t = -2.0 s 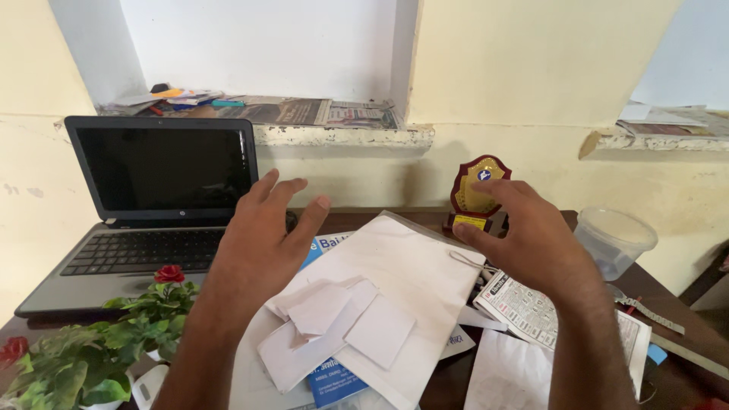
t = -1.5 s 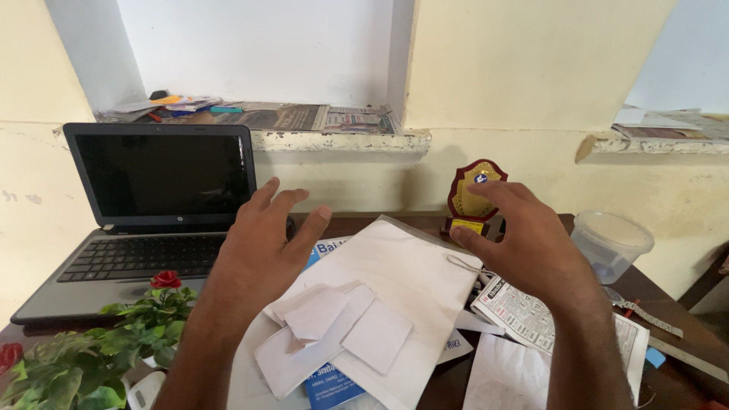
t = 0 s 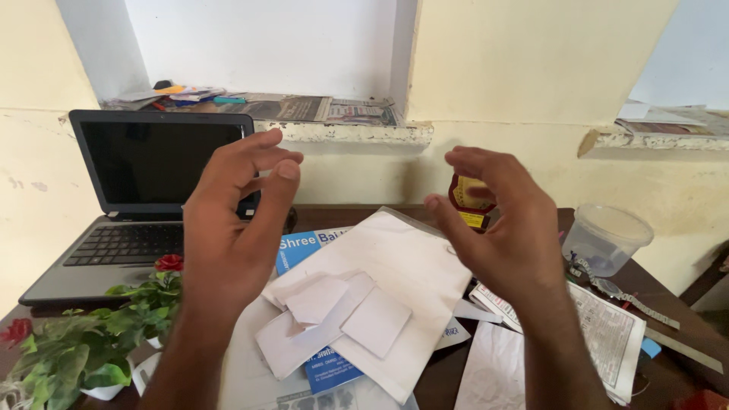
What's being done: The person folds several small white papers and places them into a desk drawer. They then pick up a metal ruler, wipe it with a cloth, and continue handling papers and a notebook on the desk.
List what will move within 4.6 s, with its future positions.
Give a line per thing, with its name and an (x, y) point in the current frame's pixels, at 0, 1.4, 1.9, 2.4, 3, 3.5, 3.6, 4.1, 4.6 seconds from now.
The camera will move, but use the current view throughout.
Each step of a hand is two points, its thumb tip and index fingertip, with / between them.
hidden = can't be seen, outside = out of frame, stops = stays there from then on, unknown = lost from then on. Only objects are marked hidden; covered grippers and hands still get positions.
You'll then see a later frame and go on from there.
left hand: (287, 167)/(293, 157) outside outside outside outside outside outside outside (115, 374)/(72, 331)
right hand: (429, 196)/(452, 155) (160, 370)/(156, 305) outside outside outside outside outside outside (185, 370)/(177, 303)

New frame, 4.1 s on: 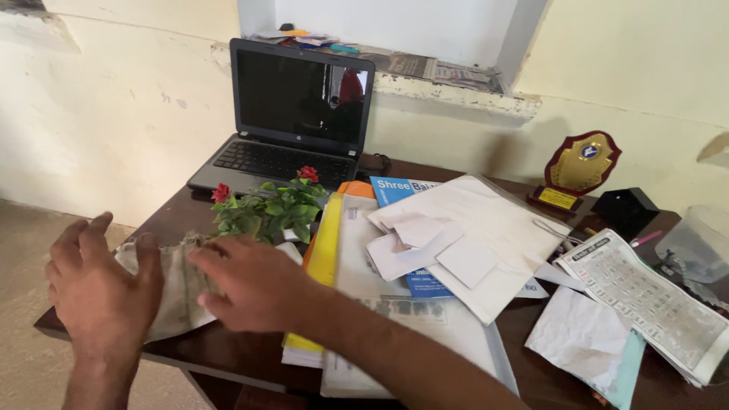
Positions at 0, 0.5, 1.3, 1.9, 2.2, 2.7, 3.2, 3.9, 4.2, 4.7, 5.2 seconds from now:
creased white paper: (417, 230) (417, 230) (417, 230) (414, 230) (398, 228) (392, 223) (390, 217) (383, 218) (387, 215) (403, 193) (436, 166)
large white sheet in plastic sleeve: (476, 237) (476, 237) (495, 239) (485, 238) (477, 234) (484, 216) (489, 164) stops
left hand: (147, 248)/(99, 226) (329, 219)/(312, 180) (449, 216)/(423, 211) (423, 201)/(398, 210) (416, 206)/(395, 210) (403, 192)/(388, 213) (393, 179)/(376, 193) (389, 175)/(372, 172) (392, 166)/(379, 173) (389, 162)/(382, 171) (408, 190)/(401, 152)
right hand: (205, 302)/(191, 251) (356, 238)/(356, 188) (515, 245)/(537, 236) (492, 262)/(495, 244) (479, 257)/(479, 237) (462, 234)/(463, 216) (401, 241)/(395, 188) (390, 212)/(396, 203) (395, 228)/(398, 203) (403, 195)/(412, 188) (454, 159)/(451, 158)

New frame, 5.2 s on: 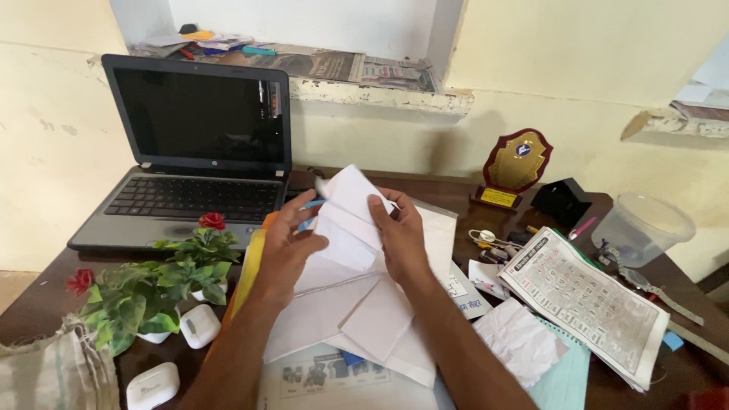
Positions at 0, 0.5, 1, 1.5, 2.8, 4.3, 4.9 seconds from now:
creased white paper: (349, 219) (330, 224) (334, 210) (310, 218) (332, 225) (317, 218) (365, 238)
left hand: (325, 241)/(314, 195) (312, 220)/(307, 200) (318, 227)/(322, 221) (288, 215)/(305, 212) (319, 217)/(333, 221) (284, 205)/(321, 205) (381, 227)/(381, 220)
right hand: (375, 199)/(373, 195) (343, 232)/(349, 187) (364, 198)/(367, 206) (331, 244)/(336, 223) (347, 206)/(340, 215) (328, 245)/(328, 217) (394, 261)/(397, 235)

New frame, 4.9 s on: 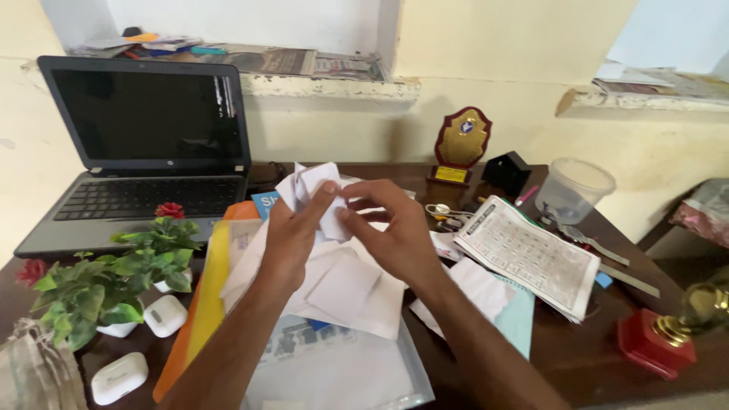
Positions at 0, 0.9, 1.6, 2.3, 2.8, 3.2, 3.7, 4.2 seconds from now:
creased white paper: (317, 198) (598, 337) (681, 407) (685, 408) outside outside outside outside
left hand: (330, 186)/(332, 184) (644, 330)/(638, 325) outside/(704, 386) outside/(710, 387) outside/(710, 401) outside/(719, 407) outside outside
right hand: (343, 215)/(345, 192) (664, 353)/(650, 329) outside outside outside/(600, 408) outside outside outside

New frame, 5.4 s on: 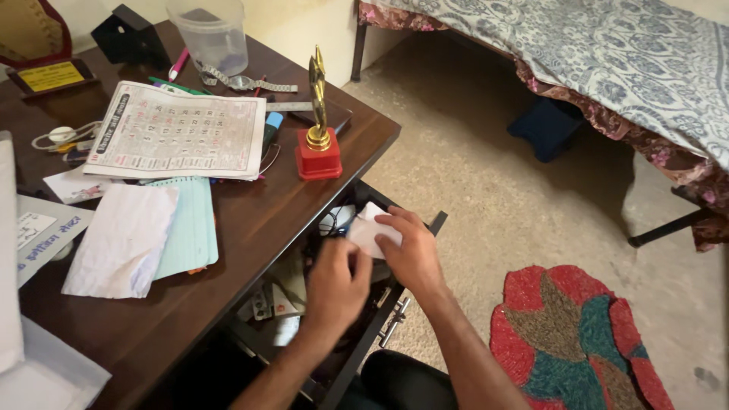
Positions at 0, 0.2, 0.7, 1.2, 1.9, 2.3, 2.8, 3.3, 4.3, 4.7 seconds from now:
left hand: (365, 253)/(355, 251) (362, 241)/(357, 218) (357, 253)/(353, 227) (311, 264)/(286, 205) outside outside outside outside outside outside
right hand: (379, 237)/(379, 215) (374, 230)/(375, 202) (368, 240)/(365, 222) (360, 225)/(365, 200) outside outside outside outside outside outside

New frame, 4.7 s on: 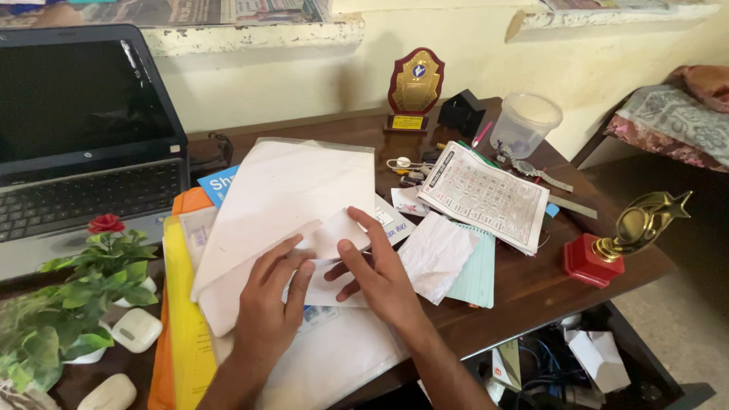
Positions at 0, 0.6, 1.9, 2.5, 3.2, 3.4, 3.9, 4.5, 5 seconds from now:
square folded white paper: (333, 239) (328, 237) (468, 263) (545, 279) (637, 319) (648, 336) (594, 374) (581, 356) (585, 356)
left hand: (309, 268)/(309, 258) (283, 260)/(293, 253) (416, 262)/(433, 242) (497, 270)/(505, 254) (581, 319)/(577, 297) (592, 327)/(585, 307) (593, 334)/(589, 320) (580, 332)/(575, 319) (574, 325)/(568, 310)
right hand: (342, 245)/(347, 215) (364, 247)/(357, 209) (487, 259)/(486, 245) (563, 271)/(555, 264) (627, 329)/(634, 313) (642, 349)/(640, 336) (606, 386)/(593, 369) (583, 374)/(571, 352) (607, 363)/(598, 347)

